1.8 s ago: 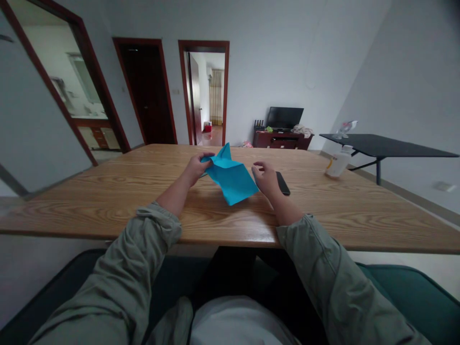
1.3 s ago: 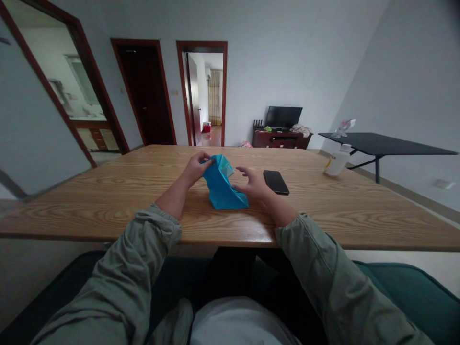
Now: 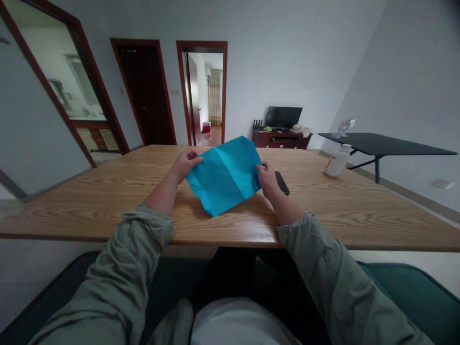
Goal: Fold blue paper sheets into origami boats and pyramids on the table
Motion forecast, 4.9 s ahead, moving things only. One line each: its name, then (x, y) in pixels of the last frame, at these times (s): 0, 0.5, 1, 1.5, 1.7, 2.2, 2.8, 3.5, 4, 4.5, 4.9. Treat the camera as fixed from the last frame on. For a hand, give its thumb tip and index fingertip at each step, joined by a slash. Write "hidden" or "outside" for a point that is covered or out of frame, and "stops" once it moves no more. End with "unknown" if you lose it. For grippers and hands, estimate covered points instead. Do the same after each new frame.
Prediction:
bright blue paper sheet: (225, 175) (222, 176) (220, 179) (220, 178) (218, 177) (214, 172) (211, 176) (217, 200) (219, 208) stops
left hand: (203, 159)/(198, 158) (199, 161)/(197, 159) (196, 162)/(195, 163) (196, 162)/(193, 164) (195, 162)/(192, 163) (190, 158)/(187, 160) (189, 157)/(186, 159) (207, 170)/(205, 171) (206, 184)/(205, 182) (206, 183)/(204, 182) (211, 163)/(208, 162)
right hand: (257, 165)/(256, 166) (254, 169)/(255, 165) (255, 166)/(254, 170) (253, 167)/(259, 170) (254, 166)/(260, 170) (252, 170)/(250, 166) (243, 183)/(241, 173) (233, 175)/(229, 172) (209, 190)/(215, 182) (229, 188)/(238, 180) (232, 187)/(239, 179)

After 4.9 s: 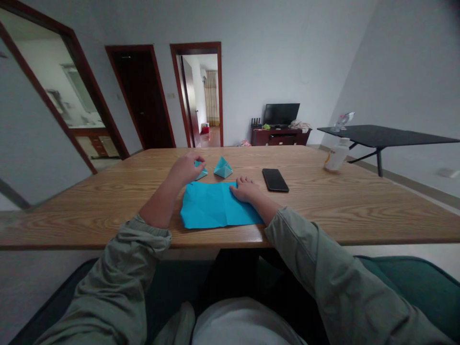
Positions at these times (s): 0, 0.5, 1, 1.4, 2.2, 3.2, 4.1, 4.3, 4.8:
left hand: (207, 163)/(205, 163) (308, 192)/(293, 180) (257, 190)/(245, 177) (223, 197)/(212, 187) (202, 192)/(193, 183) unknown
right hand: (231, 186)/(238, 178) (233, 185)/(237, 175) (236, 187)/(236, 179) (234, 183)/(241, 177) (233, 183)/(240, 173) (241, 211)/(239, 198) (263, 236)/(261, 210) stops

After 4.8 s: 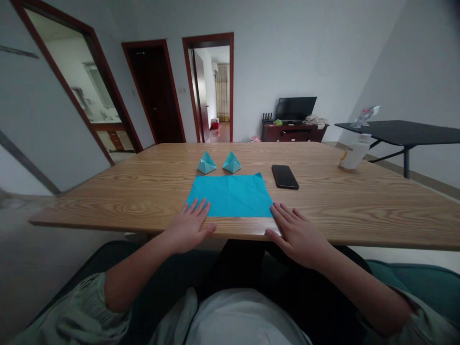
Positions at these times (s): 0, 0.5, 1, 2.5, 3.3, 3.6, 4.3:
bright blue paper sheet: (230, 196) (230, 195) (233, 195) (238, 191) (231, 194) (231, 192) (233, 195)
light blue origami boat: (207, 164) (207, 164) (207, 164) (207, 164) (207, 164) (208, 163) (220, 139)
left hand: (216, 225)/(212, 205) (200, 219)/(196, 205) (256, 194)/(244, 187) (212, 188)/(210, 177) (213, 180)/(204, 173) (208, 172)/(197, 160) (211, 144)/(212, 144)

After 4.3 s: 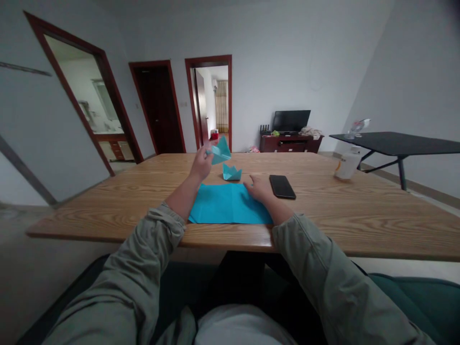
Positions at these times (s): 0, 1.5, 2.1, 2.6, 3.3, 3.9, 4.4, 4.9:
light blue origami boat: (220, 151) (230, 178) (234, 175) (238, 175) (238, 172) (238, 174) (235, 174) (234, 172)
left hand: (211, 156)/(212, 155) (232, 177)/(233, 174) (239, 182)/(240, 172) unknown
right hand: (244, 182)/(250, 176) (236, 184)/(235, 172) (235, 186)/(232, 176) (237, 181)/(242, 164) (239, 178)/(238, 172) (239, 181)/(240, 173) (246, 180)/(242, 168) (236, 183)/(236, 171)

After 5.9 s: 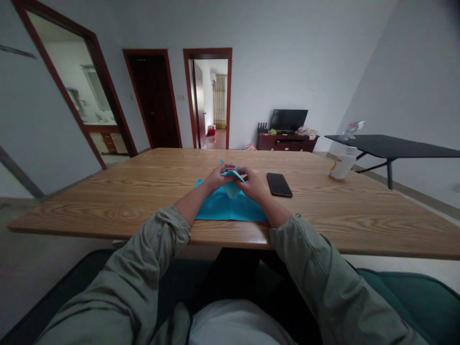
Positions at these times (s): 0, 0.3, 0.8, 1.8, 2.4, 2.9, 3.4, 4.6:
light blue origami boat: (233, 181) (234, 179) (235, 179) (235, 175) (234, 170) (237, 166) (236, 167) (233, 168)
left hand: (237, 179)/(235, 168) (236, 176)/(235, 170) (236, 177)/(235, 173) (240, 181)/(238, 177) (232, 173)/(228, 172) (237, 177)/(241, 173) (232, 172)/(223, 156) (240, 180)/(236, 165)
right hand: (236, 180)/(236, 174) (238, 176)/(239, 173) (239, 178)/(234, 178) (240, 177)/(235, 173) (238, 177)/(241, 175) (239, 173)/(239, 171) (241, 171)/(241, 167) (238, 177)/(234, 171)

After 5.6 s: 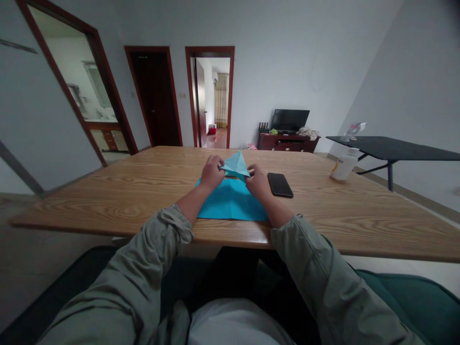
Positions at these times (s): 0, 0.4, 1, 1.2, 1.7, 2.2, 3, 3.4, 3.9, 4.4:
left hand: (221, 168)/(224, 166) (217, 164)/(216, 161) (219, 170)/(221, 164) (217, 168)/(219, 161) (215, 163)/(218, 161) (216, 160)/(213, 160) (216, 161)/(213, 161) (216, 162)/(214, 159) (217, 168)/(212, 164) (219, 170)/(217, 159)
right hand: (246, 176)/(246, 171) (247, 175)/(245, 168) (250, 173)/(245, 165) (249, 172)/(247, 164) (252, 169)/(251, 166) (253, 166)/(253, 167) (251, 166)/(253, 163) (250, 168)/(254, 159) (250, 171)/(252, 162) (252, 169)/(253, 164)

